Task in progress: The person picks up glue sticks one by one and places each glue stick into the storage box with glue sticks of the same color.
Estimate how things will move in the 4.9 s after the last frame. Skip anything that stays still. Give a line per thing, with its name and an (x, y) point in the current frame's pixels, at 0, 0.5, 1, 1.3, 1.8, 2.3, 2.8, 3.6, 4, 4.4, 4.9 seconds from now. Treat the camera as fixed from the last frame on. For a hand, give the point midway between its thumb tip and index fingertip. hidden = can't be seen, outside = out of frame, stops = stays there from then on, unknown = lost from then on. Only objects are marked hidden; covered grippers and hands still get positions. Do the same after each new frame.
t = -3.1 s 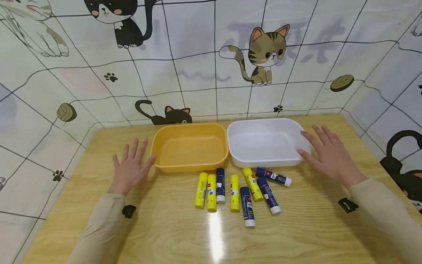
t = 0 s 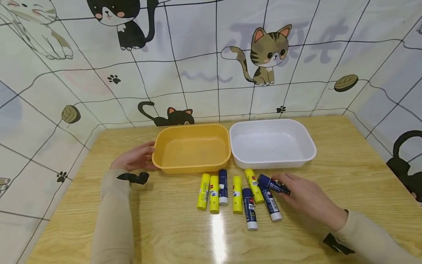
dark blue glue stick: (274, 186) (274, 190) (272, 192) (271, 186) (270, 160) (263, 142) (259, 145) (245, 148) (237, 146) stops
right hand: (278, 188) (276, 192) (275, 194) (273, 187) (272, 159) (262, 140) (258, 147) (244, 146) (242, 144) (252, 164) (267, 186)

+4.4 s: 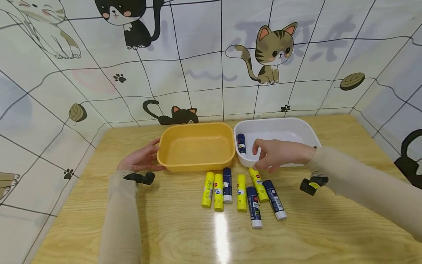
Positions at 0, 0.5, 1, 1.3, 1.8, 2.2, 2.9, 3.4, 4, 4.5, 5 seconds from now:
dark blue glue stick: (274, 199) (274, 199) (274, 199) (275, 199) (274, 199) (277, 197) (279, 174) (279, 155) (271, 138) (262, 141) (254, 146)
right hand: (256, 163) (272, 185) (272, 194) (272, 195) (271, 195) (272, 191) (276, 169) (277, 149) (270, 135) (262, 139) (255, 144)

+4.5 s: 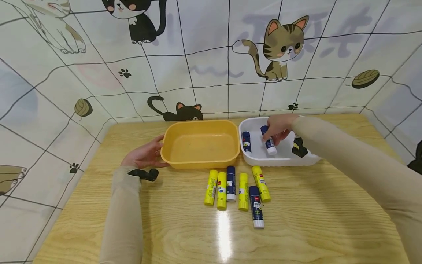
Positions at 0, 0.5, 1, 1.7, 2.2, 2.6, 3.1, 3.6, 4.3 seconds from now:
dark blue glue stick: (268, 140) (260, 144) stops
right hand: (268, 138) (260, 143) (263, 140) (269, 170) (268, 187) (264, 185) (262, 183) (264, 183) (264, 176)

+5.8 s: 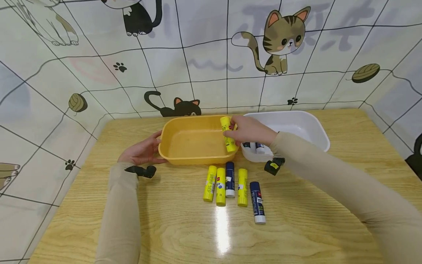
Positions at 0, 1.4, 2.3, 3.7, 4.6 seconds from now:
yellow glue stick: (228, 134) (217, 140) (209, 142) stops
right hand: (230, 134) (219, 137) (212, 141) (233, 171) (263, 194)

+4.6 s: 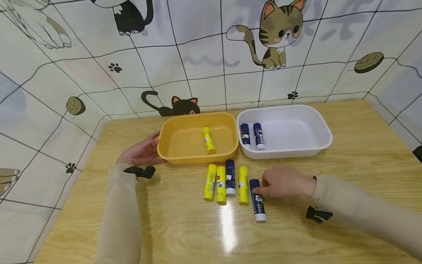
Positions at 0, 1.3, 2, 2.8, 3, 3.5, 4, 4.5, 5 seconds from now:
dark blue glue stick: (258, 200) (262, 183) (270, 136) (273, 125) (270, 126) (265, 133) (270, 133) stops
right hand: (264, 192) (262, 176) (273, 132) (275, 121) (273, 124) (269, 128) (270, 122) (273, 138) (268, 154)

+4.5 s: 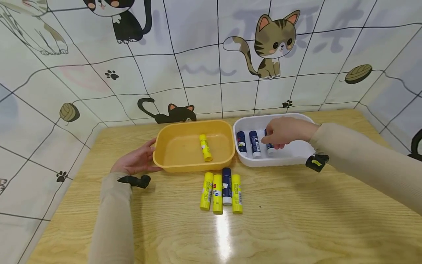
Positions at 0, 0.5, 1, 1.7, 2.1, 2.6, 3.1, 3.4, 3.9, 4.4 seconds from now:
yellow glue stick: (237, 194) (237, 194) (237, 194) (237, 194) (238, 194) (240, 193) (239, 180) (239, 172) (235, 159) (227, 146)
right hand: (269, 145) (265, 161) (255, 188) (240, 194) (241, 193) (241, 191) (240, 179) (240, 171) (237, 157) (228, 144)

